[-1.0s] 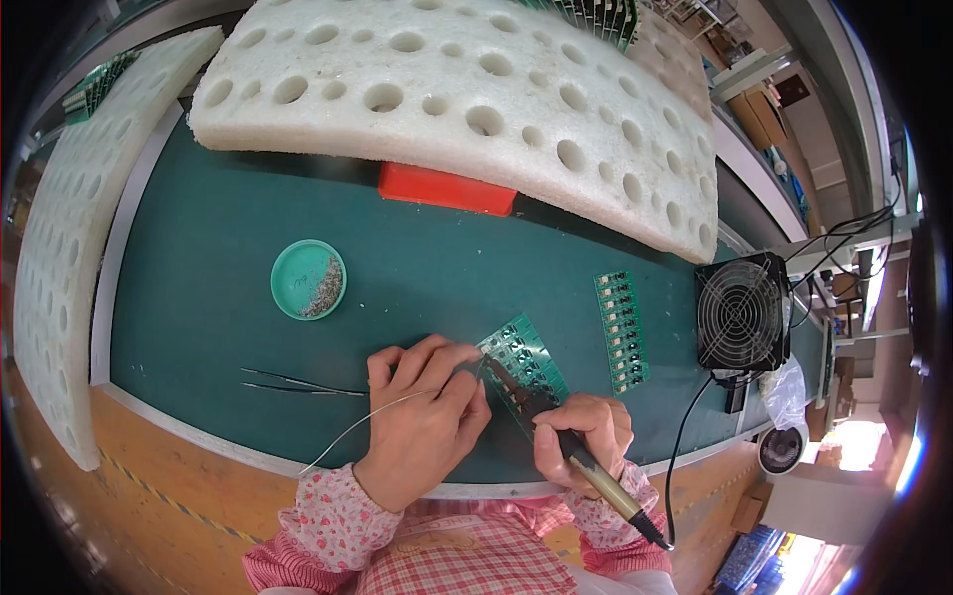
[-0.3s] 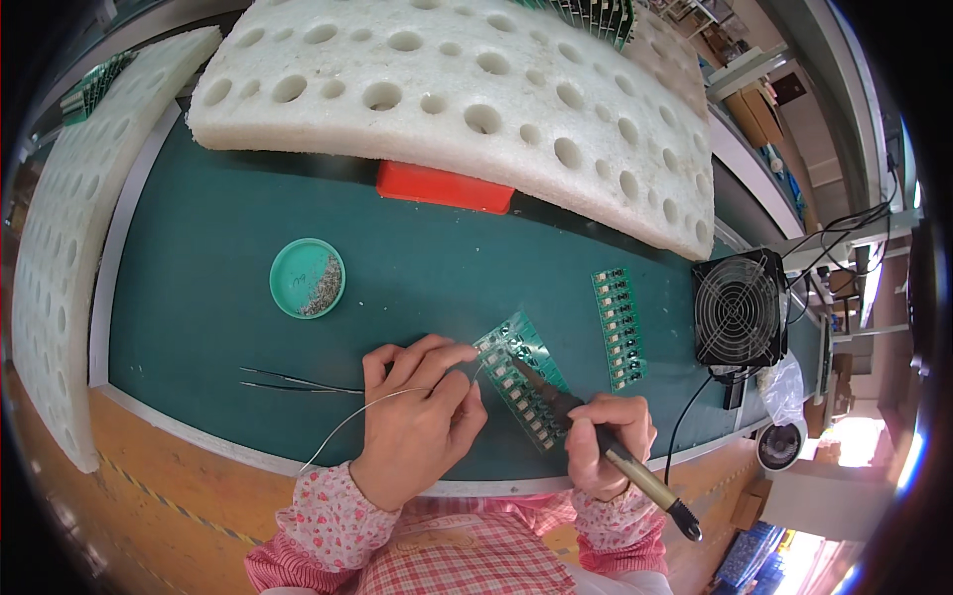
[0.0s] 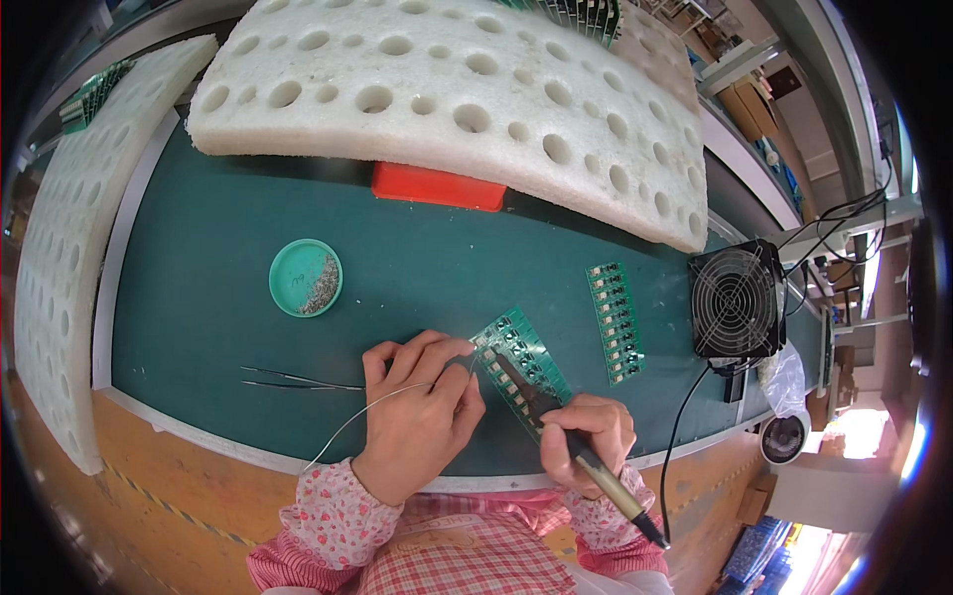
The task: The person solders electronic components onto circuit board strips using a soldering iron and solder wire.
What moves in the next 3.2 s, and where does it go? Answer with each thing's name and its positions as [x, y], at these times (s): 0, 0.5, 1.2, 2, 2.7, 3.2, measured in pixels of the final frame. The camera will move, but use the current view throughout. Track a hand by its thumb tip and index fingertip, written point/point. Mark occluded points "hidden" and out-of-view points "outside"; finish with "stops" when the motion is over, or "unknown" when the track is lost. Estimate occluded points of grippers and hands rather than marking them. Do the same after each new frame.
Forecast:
soldering iron: [581, 452] [536, 463] [574, 412] [600, 416] [593, 414] [591, 414]
thin solder wire: [375, 402] [382, 410] [379, 399] [443, 384] [449, 368] [451, 372]
left hand: [466, 385]/[453, 397] [469, 392]/[460, 393] [465, 383]/[450, 396] [489, 379]/[500, 366] [485, 360]/[498, 353] [494, 370]/[505, 355]
right hand: [536, 420]/[555, 413] [502, 424]/[509, 421] [530, 428]/[569, 388] [522, 432]/[611, 397] [544, 408]/[610, 370] [540, 413]/[609, 371]

